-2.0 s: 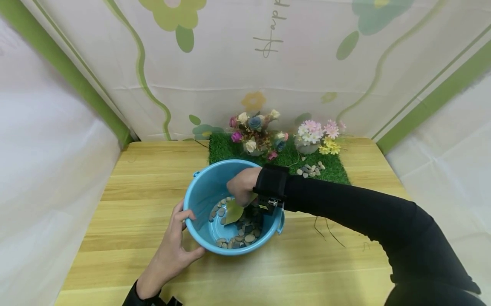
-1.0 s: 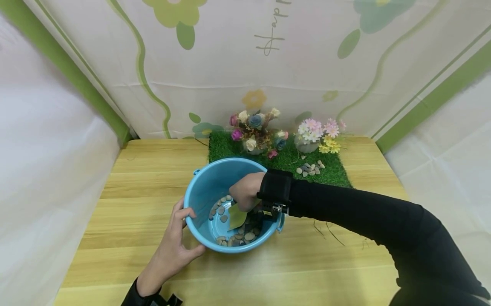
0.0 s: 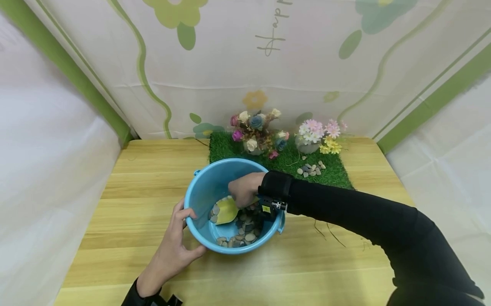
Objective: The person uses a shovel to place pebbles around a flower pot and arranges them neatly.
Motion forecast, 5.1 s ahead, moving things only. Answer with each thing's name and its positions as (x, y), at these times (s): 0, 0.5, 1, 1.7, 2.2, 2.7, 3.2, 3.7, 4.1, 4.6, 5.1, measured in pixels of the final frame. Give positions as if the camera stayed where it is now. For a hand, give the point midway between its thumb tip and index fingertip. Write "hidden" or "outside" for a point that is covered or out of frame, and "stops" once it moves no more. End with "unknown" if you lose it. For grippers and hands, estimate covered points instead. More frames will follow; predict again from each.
yellow shovel: (227, 211) (226, 211) (226, 214) (223, 218) (222, 218) (223, 219) (223, 220) (224, 219) (225, 218) (234, 197) (269, 155)
flat gray pebble: hidden hidden hidden (208, 222) (210, 223) (209, 225) (210, 226) (209, 227) (207, 225) (215, 201) (253, 154)
right hand: (241, 206) (240, 208) (241, 215) (239, 214) (240, 211) (242, 208) (246, 207) (247, 208) (246, 205) (258, 188) (294, 156)

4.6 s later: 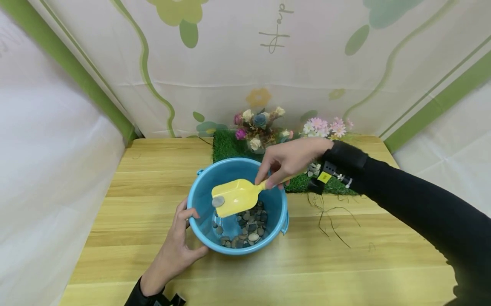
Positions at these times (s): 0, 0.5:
yellow shovel: (237, 197) (273, 155)
flat gray pebble: (218, 201) (256, 154)
right hand: (261, 189) (298, 156)

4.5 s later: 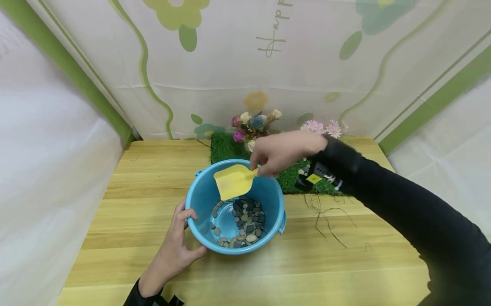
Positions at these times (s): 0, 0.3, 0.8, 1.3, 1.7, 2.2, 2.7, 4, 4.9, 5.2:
yellow shovel: (235, 181) (235, 190) (238, 194) (246, 198) (245, 203) (244, 203) (244, 205) (234, 211) stops
right hand: (259, 178) (253, 176) (242, 188) (236, 186) (234, 189) (235, 189) (233, 190) (244, 195) (246, 202) (244, 202)

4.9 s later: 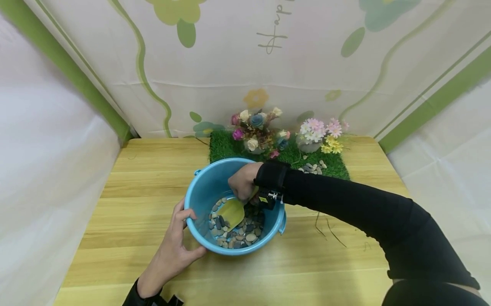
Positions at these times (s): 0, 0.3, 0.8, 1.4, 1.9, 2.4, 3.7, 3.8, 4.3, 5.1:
yellow shovel: (232, 213) (231, 213) (231, 213) (232, 214) (232, 215) (229, 221) (229, 224) (230, 224) stops
scoopful of mixed pebbles: (222, 223) (222, 223) (221, 223) (222, 224) (222, 224) (220, 227) (218, 233) stops
right hand: (246, 201) (244, 202) (244, 201) (245, 201) (246, 204) (245, 209) (240, 211) (241, 210) (247, 207) (248, 203)

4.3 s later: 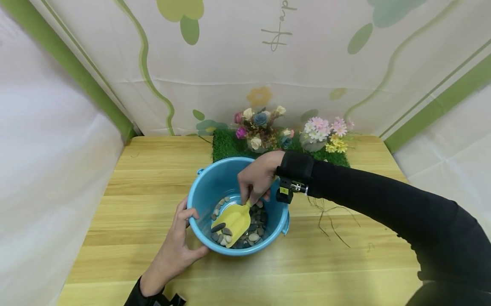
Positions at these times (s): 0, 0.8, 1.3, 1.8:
yellow shovel: (234, 223) (235, 221) (239, 209) (253, 178)
scoopful of mixed pebbles: (222, 233) (223, 233) (226, 219) (240, 183)
right hand: (250, 207) (252, 203) (261, 193) (277, 170)

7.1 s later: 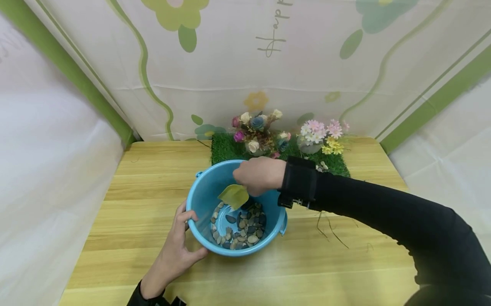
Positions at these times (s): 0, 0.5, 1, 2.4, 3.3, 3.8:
yellow shovel: (234, 196) (237, 195) (239, 196) (242, 209) (235, 220) (234, 223)
right hand: (247, 187) (241, 188) (240, 187) (250, 195) (250, 208) (248, 211)

